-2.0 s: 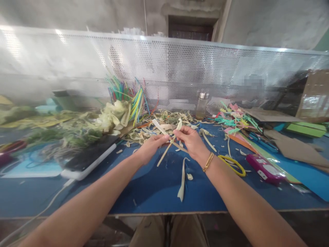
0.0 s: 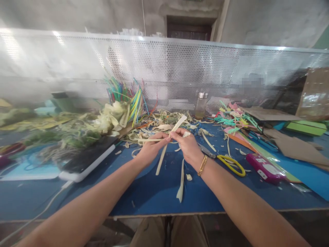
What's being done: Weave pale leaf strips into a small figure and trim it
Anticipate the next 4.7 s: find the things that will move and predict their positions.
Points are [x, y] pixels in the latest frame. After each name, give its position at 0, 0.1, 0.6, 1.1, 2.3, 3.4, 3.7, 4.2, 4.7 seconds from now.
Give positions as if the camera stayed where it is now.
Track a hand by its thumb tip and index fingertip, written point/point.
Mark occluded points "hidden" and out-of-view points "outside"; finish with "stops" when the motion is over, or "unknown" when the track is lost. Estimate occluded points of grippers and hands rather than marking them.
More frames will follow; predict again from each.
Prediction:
pale woven leaf-strip figure: [169, 138] [168, 137] [170, 137] [168, 134] [166, 135] [168, 137] [166, 136] [163, 140] [166, 138]
left hand: [170, 139]/[172, 142] [169, 138]/[170, 143] [170, 139]/[172, 142] [167, 137]/[167, 142] [168, 138]/[165, 137] [169, 139]/[169, 139] [167, 138]/[166, 139] [163, 141]/[165, 141] [166, 141]/[168, 137]
right hand: [170, 132]/[173, 136] [171, 132]/[175, 137] [175, 130]/[178, 136] [189, 120]/[184, 120] [169, 141]/[165, 132] [169, 139]/[168, 137] [169, 140]/[168, 138] [168, 141]/[165, 143] [170, 141]/[168, 138]

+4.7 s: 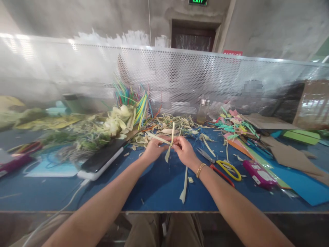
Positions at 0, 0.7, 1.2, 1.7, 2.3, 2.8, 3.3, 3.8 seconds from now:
pale woven leaf-strip figure: [171, 143] [170, 142] [166, 136] [167, 138] [168, 136] [170, 141] [170, 141] [170, 144]
left hand: [171, 147]/[173, 143] [172, 145]/[171, 143] [169, 140]/[167, 139] [166, 136]/[165, 142] [168, 138]/[167, 141] [171, 141]/[171, 142] [172, 142]/[171, 142] [171, 142]/[169, 144]

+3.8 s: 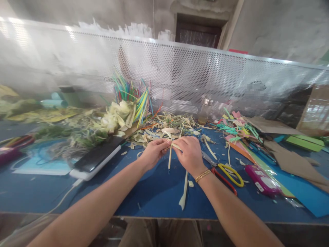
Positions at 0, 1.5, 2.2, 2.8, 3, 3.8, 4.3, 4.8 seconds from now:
left hand: [172, 143]/[170, 145] [173, 144]/[172, 144] [174, 148]/[171, 140] [178, 153]/[177, 139] [174, 146]/[176, 139] [174, 144]/[176, 138] [173, 148]/[177, 141] [173, 143]/[170, 142]
right hand: [173, 146]/[173, 145] [175, 143]/[175, 147] [175, 142]/[176, 146] [173, 143]/[172, 144] [172, 145]/[172, 146] [172, 144]/[170, 151] [173, 145]/[172, 145] [174, 145]/[172, 146]

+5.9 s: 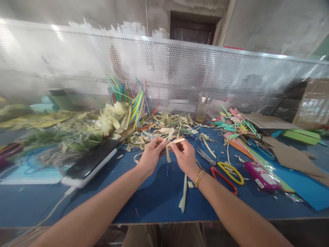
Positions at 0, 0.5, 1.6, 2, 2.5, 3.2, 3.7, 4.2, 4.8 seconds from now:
left hand: [169, 141]/[165, 144] [170, 144]/[165, 142] [172, 146]/[168, 144] [170, 144]/[166, 145] [173, 148]/[167, 147] [170, 145]/[167, 147] [169, 143]/[166, 148] [169, 143]/[168, 145] [171, 147]/[171, 147]

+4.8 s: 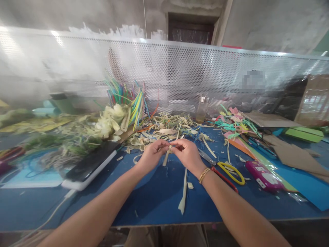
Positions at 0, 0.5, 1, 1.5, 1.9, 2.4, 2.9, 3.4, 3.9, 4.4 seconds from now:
pale woven leaf-strip figure: [170, 147] [171, 149] [168, 149] [167, 149] [168, 154] [168, 153] [171, 154] [171, 153] [166, 140] [162, 139]
left hand: [170, 148]/[170, 148] [171, 150]/[171, 150] [165, 143]/[163, 146] [164, 142]/[162, 145] [167, 145]/[165, 146] [162, 141]/[160, 143] [173, 157]/[175, 154] [174, 155]/[175, 156] [168, 143]/[167, 141] [163, 138]/[163, 137]
right hand: [172, 148]/[170, 145] [171, 150]/[172, 149] [173, 150]/[174, 149] [172, 151]/[174, 150] [167, 159]/[164, 156] [172, 153]/[165, 155] [174, 154]/[172, 148] [174, 152]/[175, 142] [172, 144]/[172, 148] [169, 148]/[171, 154]

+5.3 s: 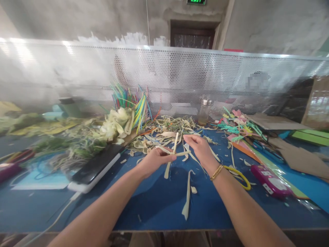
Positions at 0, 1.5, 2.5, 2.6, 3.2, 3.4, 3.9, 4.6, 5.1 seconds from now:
pale woven leaf-strip figure: [173, 154] [178, 152] [172, 153] [172, 153] [175, 145] [173, 148] [174, 151] [178, 150] [178, 162]
left hand: [178, 158]/[176, 158] [178, 161]/[179, 155] [176, 153]/[176, 155] [176, 154]/[177, 156] [175, 155]/[175, 147] [172, 147]/[174, 149] [177, 153]/[175, 155] [172, 151]/[176, 151] [173, 163]/[177, 164]
right hand: [182, 140]/[182, 141] [178, 144]/[180, 148] [177, 145]/[180, 149] [179, 142]/[183, 147] [182, 141]/[185, 145] [185, 138]/[185, 141] [174, 148]/[174, 150] [184, 141]/[185, 137] [175, 150]/[177, 134]

